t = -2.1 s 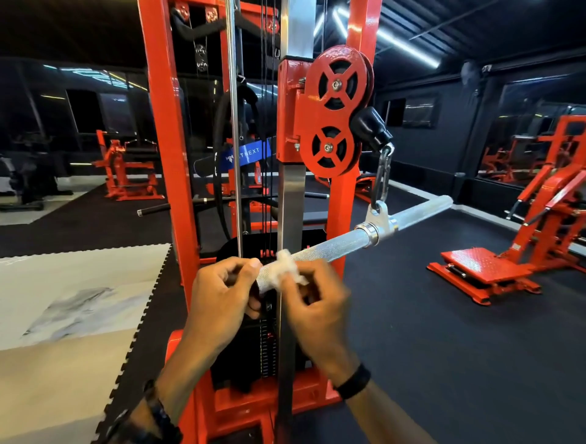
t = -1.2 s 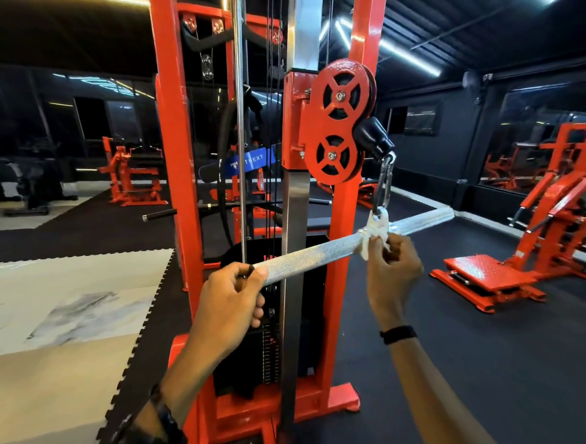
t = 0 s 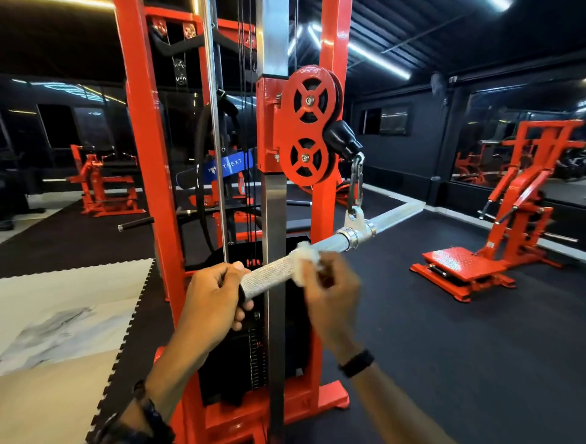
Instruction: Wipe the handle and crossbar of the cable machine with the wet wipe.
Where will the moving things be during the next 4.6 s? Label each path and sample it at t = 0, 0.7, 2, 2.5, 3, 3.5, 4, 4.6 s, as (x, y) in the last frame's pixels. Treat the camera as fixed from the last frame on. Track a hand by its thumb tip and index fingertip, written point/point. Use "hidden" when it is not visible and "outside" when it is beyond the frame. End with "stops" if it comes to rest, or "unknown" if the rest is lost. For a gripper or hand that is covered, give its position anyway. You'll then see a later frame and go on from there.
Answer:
white wet wipe: (304, 261) (282, 276) (272, 278) (397, 228) (370, 222) (405, 202) (398, 203) (390, 205)
silver cable crossbar: (356, 233) (357, 234) (339, 232) (354, 230) (356, 233) (348, 231) (342, 230) (352, 226)
left hand: (239, 263)/(256, 275) (253, 261)/(256, 272) (238, 247)/(241, 281) (310, 265)/(296, 243) (349, 237)/(322, 252) (336, 249)/(318, 239) (336, 246)/(312, 241) (346, 245)/(333, 233)
right hand: (307, 261)/(309, 263) (295, 274)/(297, 274) (279, 282)/(277, 275) (405, 228)/(405, 226) (369, 224)/(367, 217) (398, 204)/(394, 203) (398, 201)/(396, 201) (392, 205)/(389, 204)

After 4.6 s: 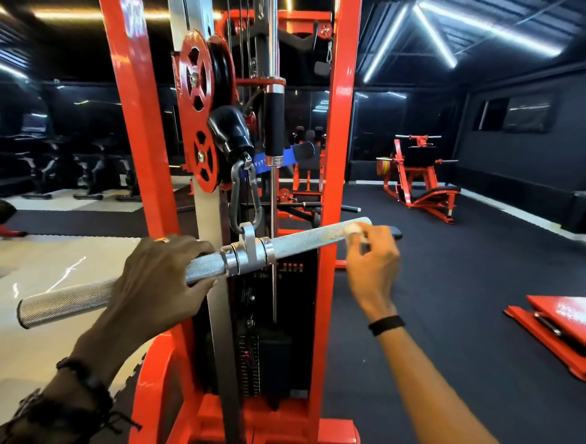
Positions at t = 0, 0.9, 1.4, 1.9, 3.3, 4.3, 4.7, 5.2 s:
white wet wipe: (354, 231) (306, 237) (358, 224) (361, 228) (354, 228) (306, 235) (307, 237) (366, 218)
left hand: (216, 281)/(214, 261) (228, 280)/(227, 262) (201, 284)/(207, 260) (206, 272)/(197, 272) (210, 288)/(210, 261) (211, 274)/(204, 269) (215, 279)/(205, 263) (210, 259)/(197, 268)
right hand: (357, 231)/(354, 229) (304, 241)/(300, 236) (362, 226)/(357, 225) (360, 227)/(354, 225) (349, 229)/(342, 228) (322, 232)/(318, 229) (309, 241)/(301, 239) (370, 220)/(363, 217)

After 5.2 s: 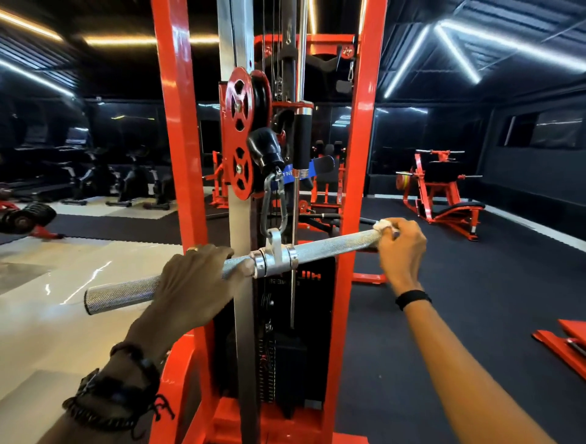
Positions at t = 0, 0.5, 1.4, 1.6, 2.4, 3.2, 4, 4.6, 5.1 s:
white wet wipe: (384, 227) (336, 241) (370, 231) (304, 248) (309, 245) (372, 242) (370, 235) (389, 240) (351, 252)
left hand: (247, 256)/(234, 265) (245, 270)/(232, 262) (243, 260)/(236, 267) (249, 264)/(240, 260) (247, 266)/(240, 260) (245, 276)/(240, 263) (246, 269)/(238, 265) (228, 282)/(233, 261) (225, 277)/(238, 257)
right hand: (387, 230)/(381, 227) (349, 240)/(342, 236) (377, 235)/(365, 233) (311, 251)/(303, 243) (320, 250)/(310, 240) (378, 243)/(368, 242) (380, 237)/(367, 234) (394, 238)/(385, 238) (353, 256)/(343, 250)

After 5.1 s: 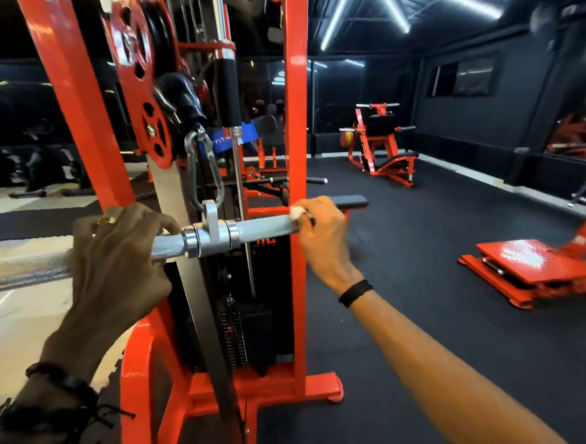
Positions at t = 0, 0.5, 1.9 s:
white wet wipe: (298, 213) (246, 218) (285, 109)
silver cable crossbar: (211, 238) (213, 238) (192, 255)
left hand: (158, 262)/(170, 236) (156, 262)/(170, 240) (255, 81)/(228, 22)
right hand: (300, 217)/(289, 213) (255, 223)/(245, 214) (288, 117)/(288, 110)

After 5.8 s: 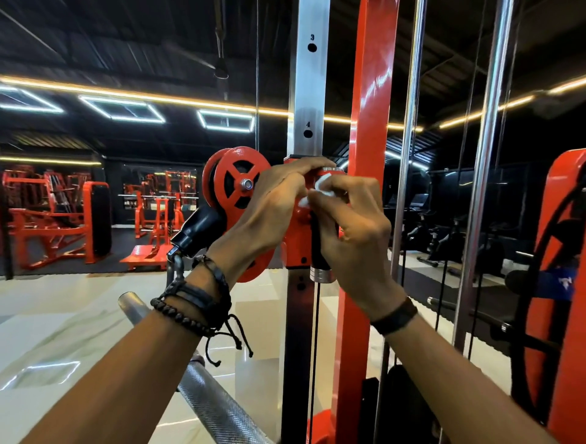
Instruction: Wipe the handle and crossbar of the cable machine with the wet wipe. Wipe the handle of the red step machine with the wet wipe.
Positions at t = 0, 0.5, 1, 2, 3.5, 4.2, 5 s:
white wet wipe: hidden hidden (302, 257) (341, 230) (415, 285) hidden hidden

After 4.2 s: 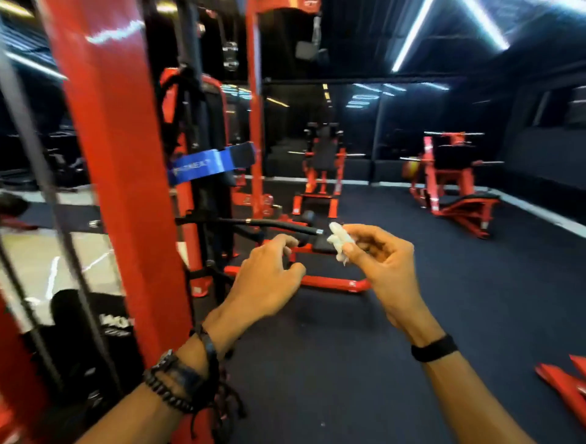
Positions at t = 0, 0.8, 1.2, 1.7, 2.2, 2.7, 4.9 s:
white wet wipe: (340, 241) outside outside outside outside outside hidden
left hand: (313, 269)/(310, 247) outside outside outside outside outside unknown
right hand: (355, 248)/(355, 234) outside outside outside outside outside unknown

